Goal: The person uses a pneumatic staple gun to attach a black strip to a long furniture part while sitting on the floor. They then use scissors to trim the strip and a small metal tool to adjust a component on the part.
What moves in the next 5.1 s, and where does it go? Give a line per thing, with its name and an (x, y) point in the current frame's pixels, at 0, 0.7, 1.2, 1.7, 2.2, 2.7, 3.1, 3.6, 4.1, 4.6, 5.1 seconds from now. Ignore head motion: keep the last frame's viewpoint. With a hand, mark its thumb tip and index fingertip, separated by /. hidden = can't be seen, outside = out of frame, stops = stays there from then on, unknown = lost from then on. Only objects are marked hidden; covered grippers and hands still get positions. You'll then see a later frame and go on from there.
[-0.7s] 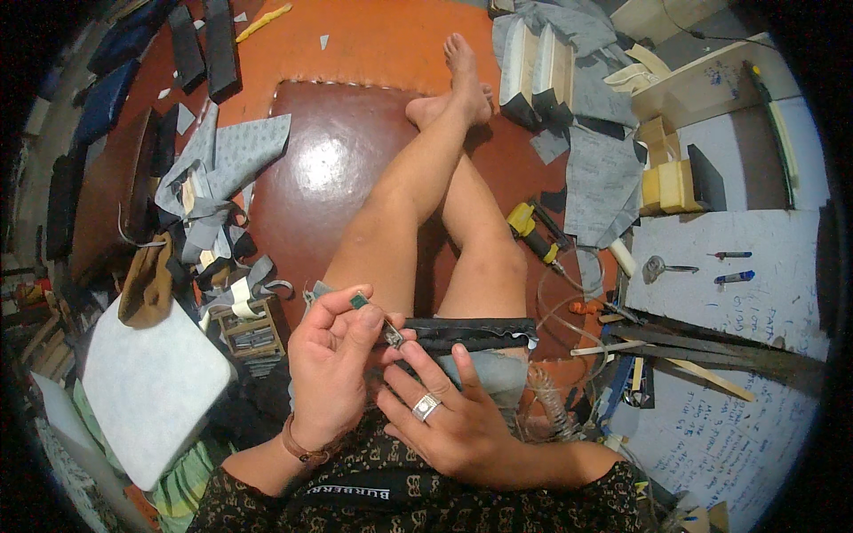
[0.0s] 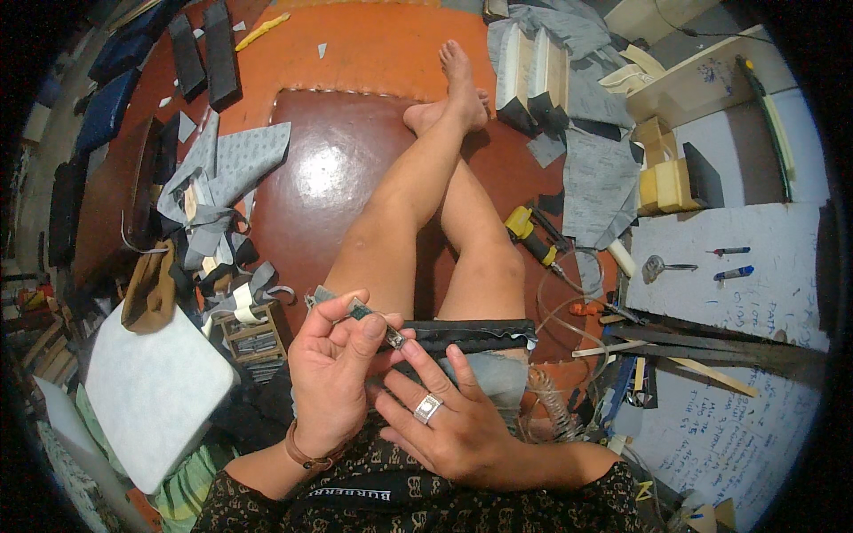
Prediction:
small metal nail clipper with green end: (381, 325) (381, 326) (372, 326) (372, 328) (374, 326) (363, 328) (319, 302) (432, 353) (460, 353) (468, 365) (464, 364)
left hand: (372, 321)/(362, 295) (371, 320)/(364, 298) (359, 321)/(354, 298) (357, 325)/(351, 300) (363, 325)/(352, 301) (338, 314)/(338, 295) (295, 293)/(307, 273) (422, 362)/(425, 330) (256, 299)/(314, 384) (258, 302)/(314, 386) (270, 304)/(320, 384)
right hand: (398, 434)/(385, 398) (395, 436)/(381, 396) (389, 449)/(376, 410) (387, 450)/(375, 412) (383, 448)/(375, 407) (384, 437)/(376, 401) (497, 388)/(485, 325) (440, 384)/(435, 336) (462, 383)/(460, 333) (464, 390)/(467, 341) (467, 382)/(467, 329)

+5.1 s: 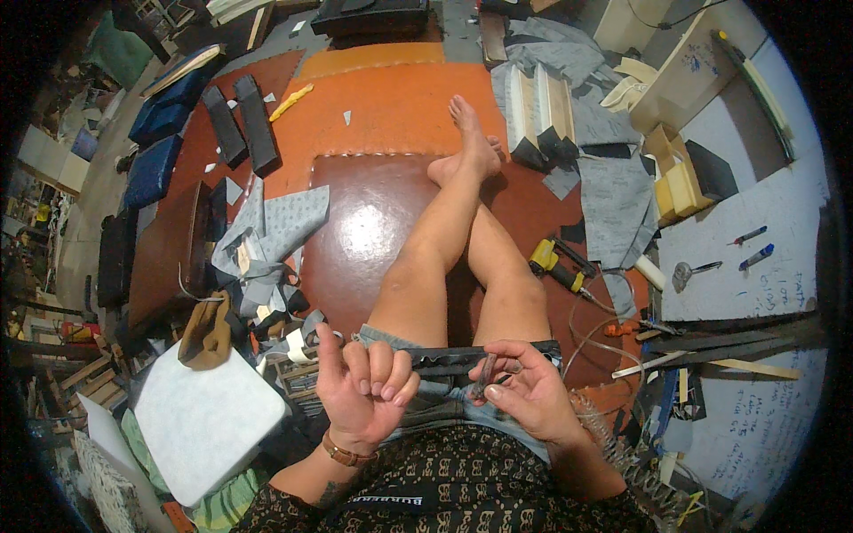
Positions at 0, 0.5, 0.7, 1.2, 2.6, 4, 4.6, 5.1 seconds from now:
small metal nail clipper with green end: (485, 376) (504, 365) (501, 367) (495, 379) (488, 418) (746, 466) hidden hidden
left hand: (319, 327)/(358, 389) (455, 381)/(450, 372) (456, 382)/(451, 374) (464, 395)/(461, 388) (451, 427)/(446, 424) (430, 412)/(463, 430) (461, 420)/(479, 430) (446, 425)/(455, 418)
right hand: (488, 391)/(487, 346) (513, 368)/(512, 338) (509, 371)/(507, 340) (503, 385)/(498, 346) (485, 451)/(489, 384) (733, 468)/(757, 457) unknown

